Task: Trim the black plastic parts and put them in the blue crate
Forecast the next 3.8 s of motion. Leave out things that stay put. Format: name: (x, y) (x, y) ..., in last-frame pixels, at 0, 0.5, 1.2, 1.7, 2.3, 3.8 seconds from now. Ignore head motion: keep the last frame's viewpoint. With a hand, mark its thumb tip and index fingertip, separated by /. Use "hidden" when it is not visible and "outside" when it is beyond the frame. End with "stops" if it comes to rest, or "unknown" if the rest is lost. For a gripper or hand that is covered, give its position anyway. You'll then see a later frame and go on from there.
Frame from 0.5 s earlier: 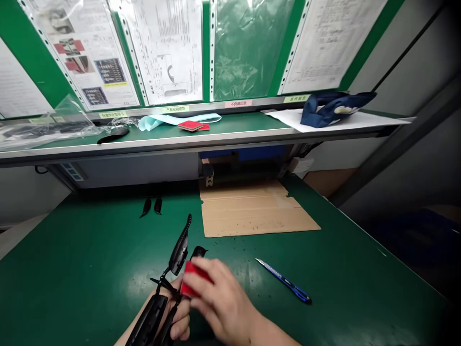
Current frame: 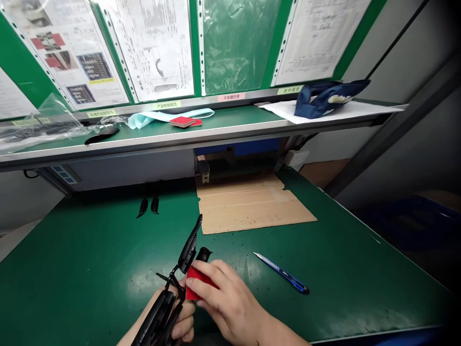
bunch of curved black plastic parts: (175, 284) (175, 289) (182, 287) (181, 287) (158, 277) (203, 290)
red and grey square pad: (200, 284) (205, 270) (219, 259) (211, 268) (214, 281) hidden
left hand: (183, 286)/(179, 301) (180, 289)/(181, 308) (188, 277)/(198, 300) (190, 283)/(207, 280) (165, 263)/(178, 254) (204, 297)/(185, 295)
right hand: (207, 289)/(191, 273) (208, 291)/(192, 277) (209, 268)/(206, 269) (214, 267)/(202, 259) (226, 300)/(211, 280) (215, 297)/(212, 282)

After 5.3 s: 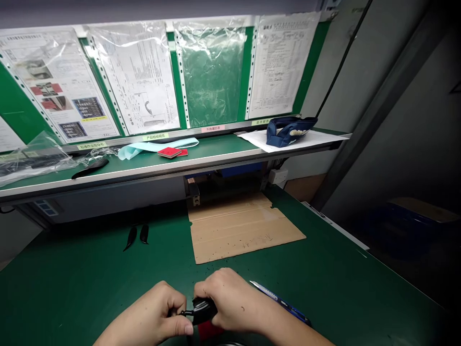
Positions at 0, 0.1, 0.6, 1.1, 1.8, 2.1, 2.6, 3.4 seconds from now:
bunch of curved black plastic parts: (200, 310) (198, 306) (192, 316) (155, 301) (185, 314) (178, 310) (184, 304) outside
left hand: (194, 320)/(168, 318) (192, 319)/(167, 318) (185, 325)/(158, 329) (138, 281)/(137, 297) (169, 312)/(173, 313) (163, 301)/(164, 311) (172, 303)/(173, 302) (160, 323)/outside
right hand: (211, 315)/(209, 307) (212, 310)/(208, 303) (216, 322)/(203, 311) (222, 272)/(229, 266) (197, 309)/(193, 291) (206, 330)/(200, 314) (188, 301)/(186, 290) (198, 323)/(187, 315)

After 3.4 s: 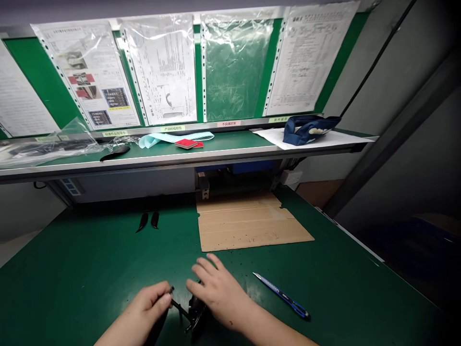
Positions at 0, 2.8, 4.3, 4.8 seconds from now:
bunch of curved black plastic parts: (192, 315) (200, 307) (210, 329) (200, 325)
blue utility knife: (284, 297) (257, 278) (253, 296) (251, 305)
left hand: (173, 291)/(163, 309) (195, 296)/(205, 288) (220, 338)/outside (203, 314)/(201, 307)
right hand: (204, 299)/(195, 291) (258, 279)/(254, 280) (213, 345)/(227, 341) outside/(213, 321)

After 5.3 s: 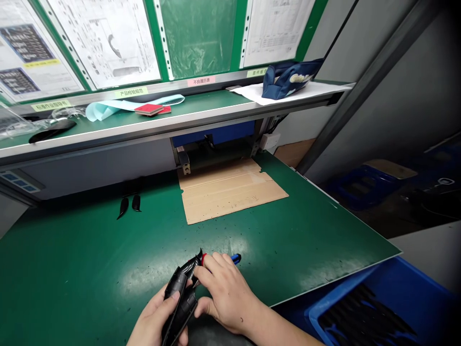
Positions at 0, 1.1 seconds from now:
right hand: (195, 319)/(196, 279) (186, 304)/(195, 280)

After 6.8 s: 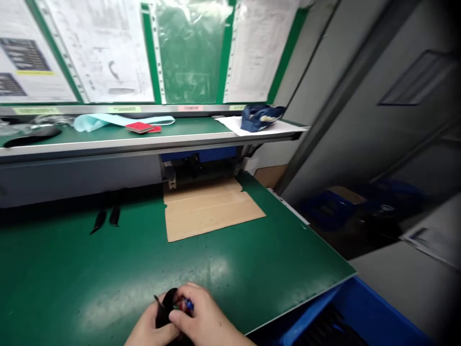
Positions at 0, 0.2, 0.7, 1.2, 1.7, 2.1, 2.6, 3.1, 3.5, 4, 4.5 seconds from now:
bunch of curved black plastic parts: (167, 309) (159, 308) (151, 300) (154, 302) (147, 294) (141, 303) (140, 307) (140, 314) (142, 317) (143, 317) (137, 304)
blue utility knife: (187, 306) (185, 305) (181, 290) (190, 282) (184, 280) (200, 282) (208, 285) (213, 292) (178, 316) hidden hidden
left hand: (185, 309)/(183, 296) (174, 314)/(176, 305) (143, 307)/(148, 303) (151, 286)/(154, 289) (154, 290)/(159, 273) (135, 306)/(142, 282) (137, 310)/(141, 288) (140, 318)/(142, 295) (141, 323)/(143, 298) (138, 323)/(141, 294) (132, 298)/(134, 279)
right hand: (176, 315)/(170, 307) (172, 308)/(171, 313) (169, 285)/(173, 297) (175, 276)/(181, 287) (168, 279)/(171, 285) (158, 325)/(163, 297) (157, 325)/(171, 304) (158, 319)/(177, 319) (163, 331)/(176, 323) (163, 330)/outside unknown

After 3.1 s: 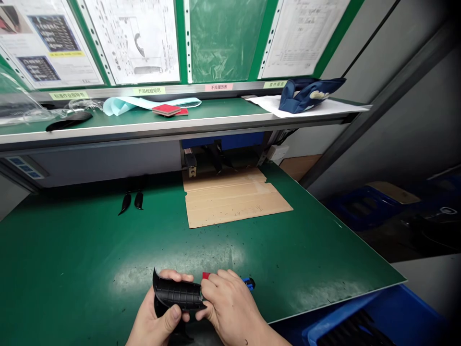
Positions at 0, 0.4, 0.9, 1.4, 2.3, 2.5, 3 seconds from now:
bunch of curved black plastic parts: (178, 296) (180, 300) (181, 300) (173, 286) (177, 283) (176, 289) (178, 288)
blue utility knife: (246, 284) (215, 304) hidden hidden (214, 301) (206, 313) (213, 306)
left hand: (180, 301)/(177, 278) (181, 306)/(179, 281) (178, 305)/(176, 278) (169, 281)/(167, 262) (160, 271)/(163, 263) (176, 276)/(181, 266) (183, 296)/(182, 269)
right hand: (193, 302)/(210, 304) (204, 317)/(211, 309) (208, 318)/(200, 331) unknown

